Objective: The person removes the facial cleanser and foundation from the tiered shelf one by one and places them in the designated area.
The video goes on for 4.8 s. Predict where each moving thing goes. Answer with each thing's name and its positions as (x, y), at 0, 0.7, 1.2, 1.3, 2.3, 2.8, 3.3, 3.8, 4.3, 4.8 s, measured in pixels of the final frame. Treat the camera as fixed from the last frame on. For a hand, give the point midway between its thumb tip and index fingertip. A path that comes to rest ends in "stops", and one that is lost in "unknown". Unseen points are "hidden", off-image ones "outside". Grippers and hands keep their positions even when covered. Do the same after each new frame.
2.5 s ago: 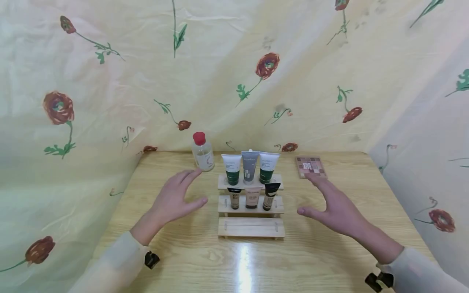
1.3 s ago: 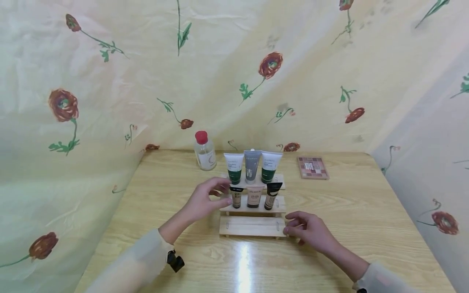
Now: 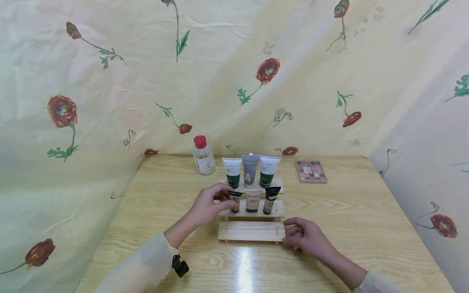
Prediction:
small tan foundation tube with black cap: (235, 202) (219, 193) (199, 191) (197, 193) (199, 200) stops
left hand: (243, 198) (227, 188) (207, 183) (205, 185) (208, 192) (207, 191) (211, 182) (244, 194) (257, 198) (258, 201)

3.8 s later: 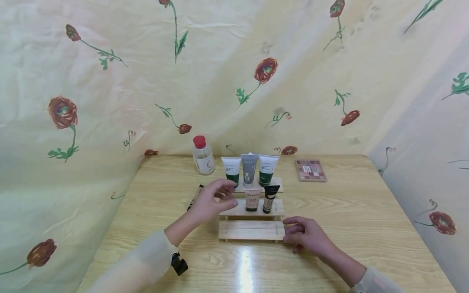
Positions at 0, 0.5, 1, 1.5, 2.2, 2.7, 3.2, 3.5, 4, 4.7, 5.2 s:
pale pink BB cream tube: (252, 200) (252, 200) (252, 200) (244, 197) (198, 184) (180, 190) (181, 196) (183, 198) stops
left hand: (243, 193) (256, 197) (257, 199) (249, 194) (202, 179) (186, 183) (187, 190) (189, 191) (189, 193) (205, 181) (250, 194)

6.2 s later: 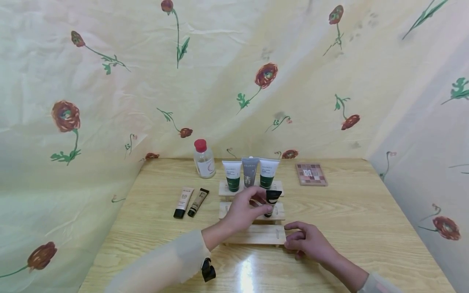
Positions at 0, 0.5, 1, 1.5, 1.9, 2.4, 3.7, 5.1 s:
black and beige foundation tube: (271, 203) (267, 202) (228, 197) (174, 188) (167, 194) (169, 200) stops
left hand: (279, 202) (273, 199) (235, 193) (181, 182) (174, 186) (175, 192) (176, 188) (239, 175)

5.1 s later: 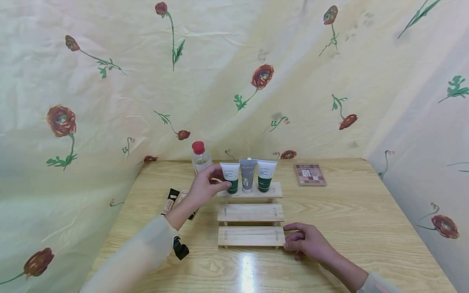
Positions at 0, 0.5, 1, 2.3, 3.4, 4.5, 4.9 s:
white and green cleanser tube: (231, 177) (230, 178) (207, 190) (188, 241) (188, 244) stops
left hand: (237, 177) (236, 176) (212, 189) (193, 237) (194, 239) (242, 179) (253, 172)

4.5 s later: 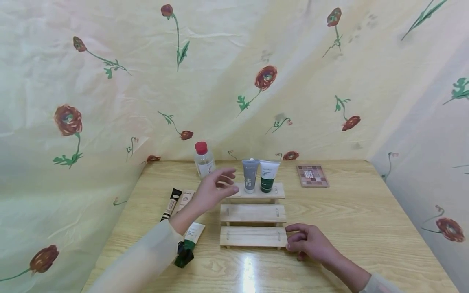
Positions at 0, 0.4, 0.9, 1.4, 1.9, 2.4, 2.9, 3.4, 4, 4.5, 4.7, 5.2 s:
gray cleanser tube with white cap: (250, 176) (250, 176) (250, 176) (245, 178) (206, 195) (174, 220) (165, 242) (165, 250) (167, 250) (166, 253) stops
left hand: (245, 179) (255, 173) (257, 174) (250, 175) (210, 189) (179, 213) (171, 230) (172, 239) (174, 240) (175, 228) (186, 208) (244, 176)

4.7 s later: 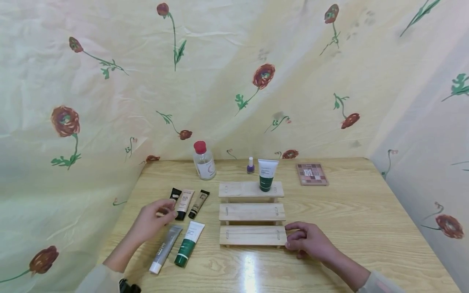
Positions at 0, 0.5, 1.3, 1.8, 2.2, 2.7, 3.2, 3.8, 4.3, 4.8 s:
white and green cleanser tube: (267, 175) (267, 175) (267, 175) (266, 175) (248, 174) (200, 195) (162, 218) (146, 242) (145, 250) (144, 252)
left hand: (185, 208) (243, 175) (272, 170) (271, 169) (253, 168) (205, 187) (168, 208) (151, 230) (152, 238) (154, 240)

